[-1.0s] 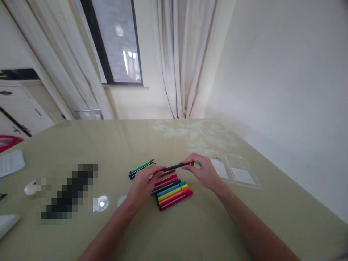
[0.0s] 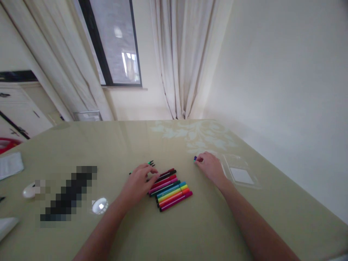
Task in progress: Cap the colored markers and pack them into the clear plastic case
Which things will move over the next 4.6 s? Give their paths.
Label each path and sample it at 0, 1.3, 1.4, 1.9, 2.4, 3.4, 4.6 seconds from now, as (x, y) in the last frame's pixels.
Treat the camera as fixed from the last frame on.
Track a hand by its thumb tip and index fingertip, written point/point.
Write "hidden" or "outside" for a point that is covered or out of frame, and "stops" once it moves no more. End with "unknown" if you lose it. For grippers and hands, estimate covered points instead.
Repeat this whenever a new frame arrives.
green marker: (148, 164) (165, 167) (166, 167) (169, 170) (165, 168) (164, 176) (164, 176)
dark blue marker: hidden hidden hidden hidden hidden (145, 170) (164, 169)
dark blue marker cap: (195, 158) (195, 158) (195, 158) (195, 158) (195, 158) (188, 161) (177, 165)
left hand: (155, 173)/(156, 174) (158, 169)/(162, 168) (159, 170)/(163, 169) (161, 172)/(165, 171) (157, 171)/(159, 170) (139, 169)/(140, 172) (159, 171)/(161, 170)
right hand: (197, 162)/(197, 163) (181, 165)/(180, 161) (180, 165)/(179, 162) (179, 170)/(178, 168) (197, 151)/(194, 150) (190, 163)/(187, 161) (179, 168)/(178, 164)

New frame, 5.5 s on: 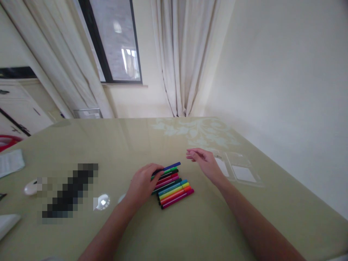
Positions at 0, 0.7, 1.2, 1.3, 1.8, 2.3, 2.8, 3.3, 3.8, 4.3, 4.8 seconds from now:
clear plastic case: (232, 169) (232, 169) (232, 169) (232, 169) (232, 169) (232, 169) (233, 170) (217, 168) (220, 176) stops
magenta marker: (178, 199) (178, 199) (178, 199) (178, 199) (178, 199) (178, 199) (182, 195) (172, 184) (165, 183) (177, 173) (183, 167)
orange marker: (176, 195) (176, 195) (176, 195) (176, 195) (176, 195) (176, 195) (184, 192) (173, 185) (154, 195) stops
yellow marker: (175, 191) (175, 191) (175, 191) (175, 191) (175, 191) (175, 191) (179, 189) (171, 180) (159, 182) stops
light blue marker: (173, 188) (173, 188) (173, 188) (173, 188) (173, 188) (173, 188) (180, 188) (175, 184) (163, 192) stops
dark teal marker: (167, 186) (167, 186) (167, 186) (167, 186) (167, 186) (167, 186) (176, 184) (171, 179) (157, 183) stops
pink marker: (166, 183) (166, 183) (166, 183) (166, 183) (166, 183) (166, 183) (175, 178) hidden hidden hidden (154, 177)
red marker: (166, 179) (166, 179) (166, 179) (166, 179) (166, 179) (166, 179) (175, 176) hidden hidden hidden (153, 173)
green marker: (168, 173) (168, 173) (168, 173) (168, 173) (168, 173) (168, 173) (176, 172) (169, 169) (154, 168) stops
dark blue marker: (169, 167) (152, 163) stops
purple marker: hidden (149, 170) (160, 165) (162, 166) (169, 168) (161, 164) (154, 169) (154, 163) (152, 161) stops
purple marker cap: hidden (196, 157) (182, 160) (181, 161) (180, 166) hidden hidden hidden hidden hidden hidden
left hand: (163, 171)/(165, 170) (143, 168)/(145, 171) (157, 166)/(159, 166) (158, 167)/(160, 167) (163, 170)/(166, 170) (157, 166)/(158, 165) (181, 188)/(173, 167) (177, 185)/(168, 162) (169, 185)/(164, 162) (172, 180)/(174, 174) (178, 182)/(180, 174)
right hand: (192, 153)/(188, 152) (198, 158)/(197, 158) (182, 162)/(180, 160) (182, 163)/(179, 161) (179, 167)/(177, 165) (185, 158)/(182, 156) (218, 153)/(221, 152) (205, 155)/(205, 157) (174, 179)/(177, 176) (185, 166)/(185, 166) (190, 152)/(187, 150)

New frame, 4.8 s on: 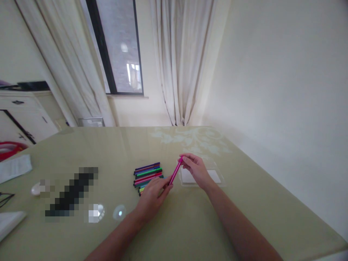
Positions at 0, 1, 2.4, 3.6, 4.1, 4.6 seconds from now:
magenta marker: (176, 172) (187, 167) (178, 176) (175, 178) stops
orange marker: (146, 196) (146, 196) (146, 196) (146, 196) (146, 196) (162, 183)
left hand: (171, 186)/(173, 179) (180, 197)/(182, 195) (177, 199)/(182, 195) (177, 198)/(184, 194) (177, 199)/(184, 194) (168, 184)/(171, 182)
right hand: (182, 158)/(180, 156) (187, 158)/(187, 154) (177, 170)/(176, 166) (179, 174)/(173, 172) unknown

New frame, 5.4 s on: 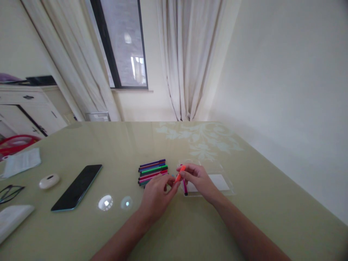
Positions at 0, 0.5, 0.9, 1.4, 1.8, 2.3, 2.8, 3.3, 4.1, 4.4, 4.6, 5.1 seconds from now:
orange marker: (178, 177) (193, 174) (190, 178) stops
yellow marker: (158, 186) (158, 186) (158, 186) (158, 186) (158, 186) (164, 185) (174, 187) (174, 187) (196, 174) (193, 179) (193, 180) (190, 180)
left hand: (177, 181)/(175, 184) (186, 198)/(191, 194) (183, 197)/(189, 194) (184, 200)/(192, 193) (184, 199)/(192, 192) (164, 185)/(162, 186) (176, 179)/(176, 186) (176, 178)/(178, 187) (179, 194)/(191, 189) (180, 200)/(194, 192) (182, 200)/(194, 189) (184, 205)/(194, 193)
right hand: (180, 171)/(177, 171) (192, 161)/(191, 158) (188, 166)/(186, 162) (186, 170)/(184, 167) (187, 173)/(185, 173) (189, 167)/(187, 168) (181, 171)/(178, 173) (182, 174)/(181, 173) (195, 158)/(193, 156) (191, 163)/(189, 162) (190, 165)/(188, 163) (189, 170)/(188, 172)

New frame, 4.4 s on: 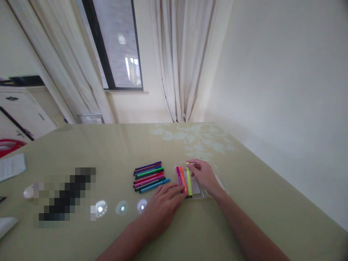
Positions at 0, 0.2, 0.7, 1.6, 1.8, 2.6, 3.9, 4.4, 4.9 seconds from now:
yellow marker: (189, 181) (189, 182) (186, 182) (183, 188) stops
light blue marker: (155, 186) (155, 186) (155, 186) (167, 177) (173, 181) (187, 182) (186, 187) stops
dark teal marker: (150, 184) (150, 184) (150, 184) (150, 184) (150, 184) (150, 184) (158, 181) (171, 180) (178, 177)
left hand: (177, 202)/(190, 193) (178, 202)/(191, 190) (180, 207)/(191, 194) (166, 181)/(164, 182) (172, 186)/(171, 183) (177, 202)/(189, 192) (154, 183)/(155, 182) (170, 180)/(172, 185) (175, 185)/(177, 181)
right hand: (187, 164)/(185, 163) (186, 166)/(184, 164) (185, 171)/(184, 174) (180, 170)/(178, 171) (176, 172)/(174, 174) (185, 167)/(182, 165) (184, 169)/(183, 172) (177, 174)/(175, 174) (183, 165)/(180, 163)

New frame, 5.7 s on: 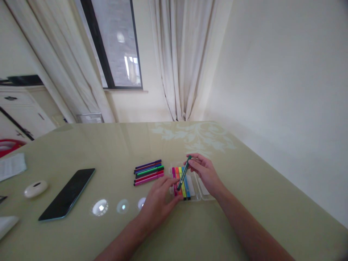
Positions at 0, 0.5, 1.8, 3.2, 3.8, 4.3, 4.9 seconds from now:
dark teal marker: (184, 173) (189, 183) (185, 187) stops
pink marker: (149, 179) (149, 179) (167, 175) (189, 185) stops
red marker: (148, 176) (148, 176) (148, 176) (148, 176) (153, 173) (157, 170) (175, 182)
left hand: (179, 194)/(180, 181) (179, 201)/(190, 190) (166, 176)/(167, 177) (180, 204)/(190, 191) (163, 179)/(166, 176) (153, 173)/(152, 176) (174, 179)/(177, 186)
right hand: (188, 161)/(187, 157) (186, 170)/(185, 166) (177, 171)/(176, 174) (187, 175)/(185, 171) (192, 166)/(189, 166) (190, 166)/(187, 167) (179, 169)/(179, 172)

